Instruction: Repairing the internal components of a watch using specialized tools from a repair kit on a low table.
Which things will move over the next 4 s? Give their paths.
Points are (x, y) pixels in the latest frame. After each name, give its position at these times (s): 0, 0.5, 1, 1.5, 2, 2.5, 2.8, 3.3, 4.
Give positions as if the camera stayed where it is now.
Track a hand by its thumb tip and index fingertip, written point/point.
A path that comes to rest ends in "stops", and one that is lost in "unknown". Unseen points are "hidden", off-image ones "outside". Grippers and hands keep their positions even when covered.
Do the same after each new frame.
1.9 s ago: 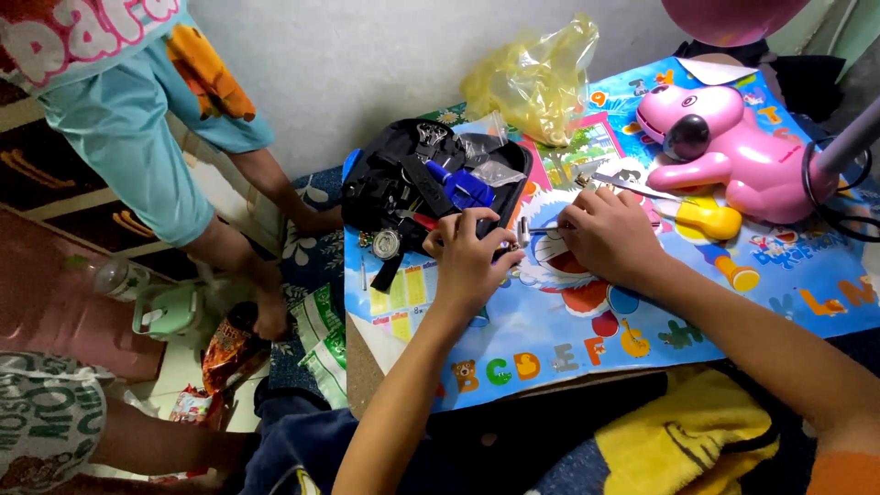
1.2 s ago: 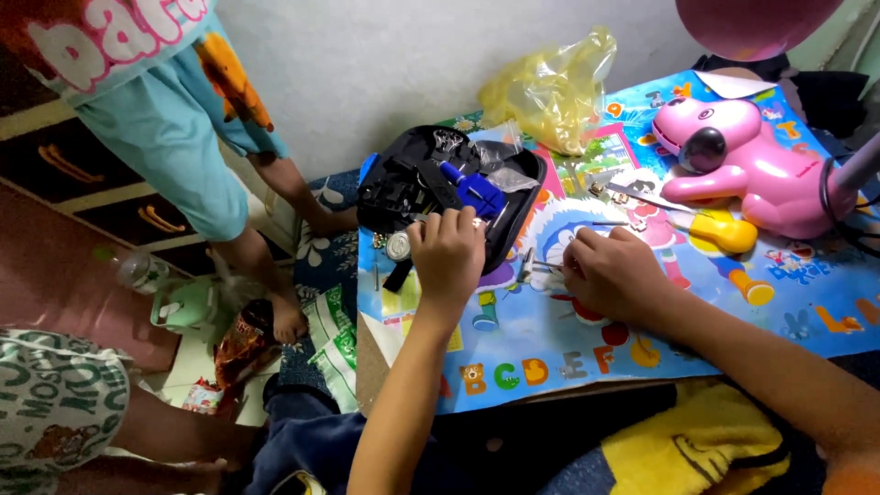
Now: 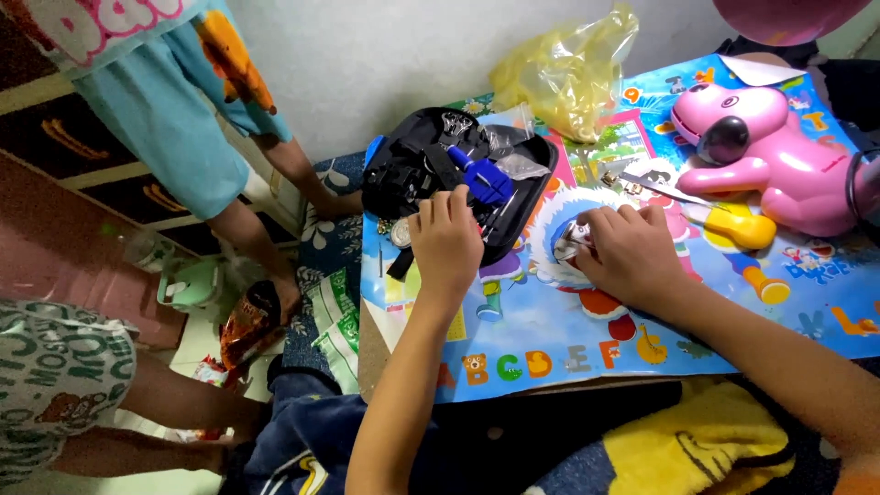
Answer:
small metal hammer: (583, 245) (628, 212) (641, 207) (645, 209) (641, 208) (637, 207) (635, 206) (630, 210) (647, 195)
metal tweezers: (664, 188) (664, 188) (664, 188) (664, 188) (641, 183) (619, 179) (627, 179) (639, 179) (655, 180)
left hand: (461, 203)/(463, 191) (516, 218)/(500, 206) (505, 215)/(493, 202) (508, 218)/(500, 204) (516, 219)/(503, 206) (516, 221)/(505, 210) (521, 223)/(510, 212) (531, 239)/(507, 228) (512, 285)/(500, 268)
right hand: (589, 250)/(588, 227) (645, 219)/(648, 205) (661, 186)/(672, 188) (676, 183)/(681, 189) (599, 220)/(600, 225) (623, 188)/(620, 189) (667, 188)/(673, 187) (627, 214)/(643, 191) (655, 198)/(665, 192)

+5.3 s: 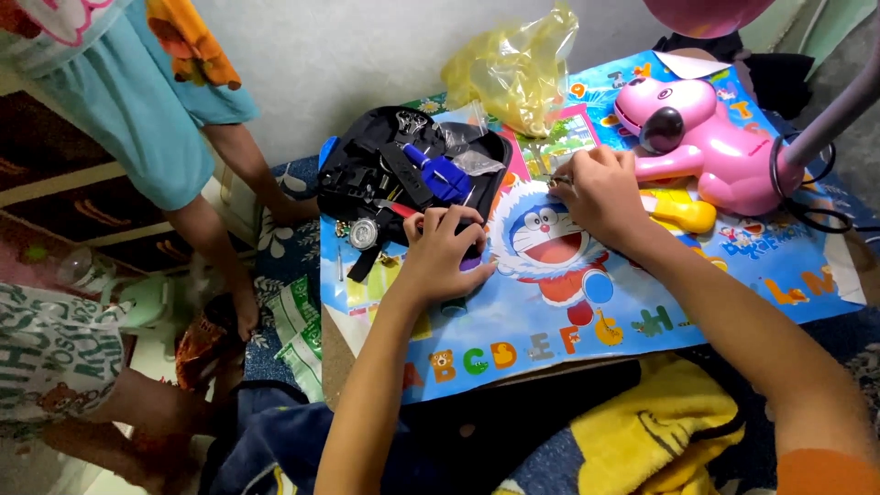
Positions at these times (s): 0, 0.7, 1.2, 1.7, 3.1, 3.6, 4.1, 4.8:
small metal hammer: hidden hidden hidden (552, 182) (630, 206) stops
left hand: (490, 263)/(476, 254) (400, 209)/(391, 222) (393, 240)/(372, 245) (448, 252)/(431, 267) (497, 258)/(481, 250) (489, 253)/(490, 242) (475, 254)/(495, 239) (494, 257)/(494, 247)
right hand: (556, 183)/(563, 172) (560, 187)/(569, 184) (547, 198)/(552, 197) (544, 192)/(554, 185) (527, 256)/(537, 258) (528, 257)/(531, 259) stops

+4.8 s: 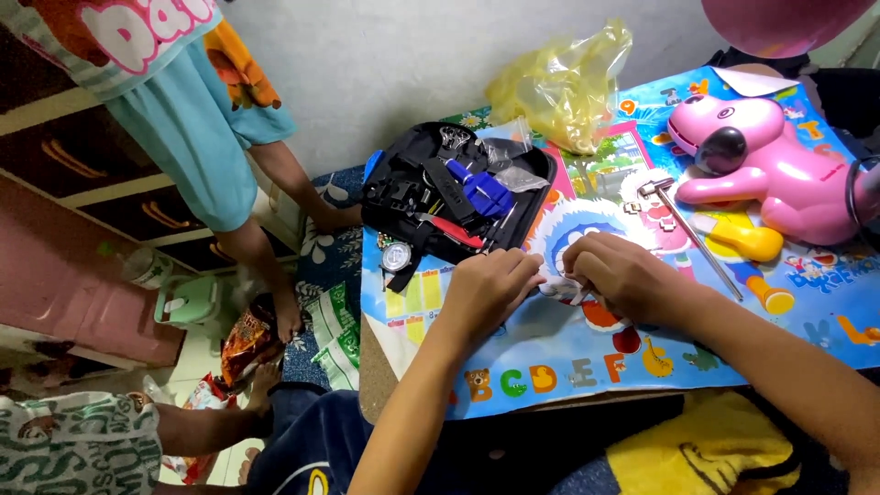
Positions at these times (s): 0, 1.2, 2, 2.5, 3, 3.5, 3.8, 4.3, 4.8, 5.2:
metal tweezers: hidden (576, 259) hidden hidden hidden (581, 253) (598, 249) stops
tiny watch movement: hidden hidden (560, 265) (562, 267) (552, 263) (481, 221) (466, 211) (468, 205) (469, 212) (468, 216)
left hand: (537, 277)/(537, 266) (440, 235)/(437, 235) (555, 269)/(554, 267) (555, 269)/(561, 260) (551, 263)/(556, 258) (483, 222)/(480, 218) (467, 214)/(463, 209) (466, 215)/(467, 199) (470, 222)/(466, 209) (468, 225)/(467, 217)
right hand: (575, 277)/(574, 279) (571, 258)/(581, 260) (571, 266)/(605, 275) (567, 268)/(599, 281) (579, 244)/(602, 256) (574, 263)/(586, 238) (617, 231)/(619, 218) (683, 202)/(670, 199) (681, 213)/(661, 216) (674, 222)/(667, 223)

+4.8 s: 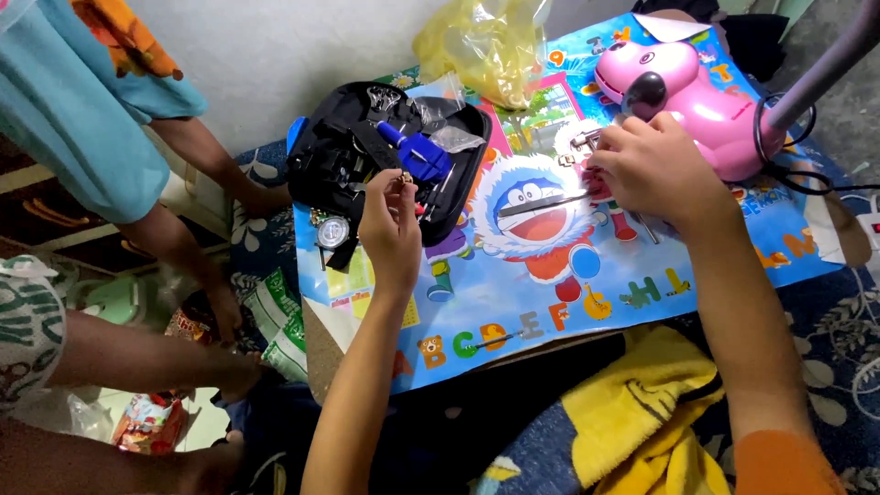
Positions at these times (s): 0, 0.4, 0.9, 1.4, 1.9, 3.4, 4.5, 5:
tiny watch movement: (406, 177) (405, 182) (422, 183) (438, 187) (450, 194) (492, 215) (479, 217) (475, 209)
left hand: (409, 189)/(403, 175) (406, 191)/(404, 183) (420, 192)/(419, 182) (434, 197)/(434, 186) (449, 200)/(447, 189) (486, 221)/(490, 216) (482, 227)/(479, 214) (477, 220)/(477, 208)
right hand: (614, 162)/(595, 167) (608, 171)/(601, 173) (606, 175)/(598, 174) (615, 153)/(591, 136) (561, 196)/(551, 195) (512, 226)/(501, 220) (519, 235)/(489, 221) (517, 234)/(486, 217)

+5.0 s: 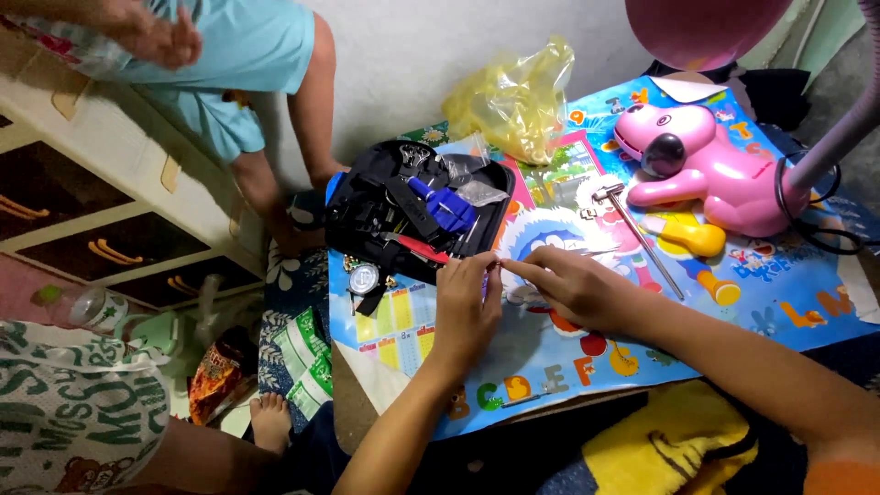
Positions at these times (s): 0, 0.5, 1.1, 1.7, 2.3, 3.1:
tiny watch movement: (498, 260) (510, 264) (522, 275) (520, 278) stops
left hand: (500, 271)/(500, 259) (505, 270)/(503, 260) (521, 279)/(522, 276) (524, 282)/(521, 277) (525, 285)/(518, 284) (525, 284)/(517, 285)

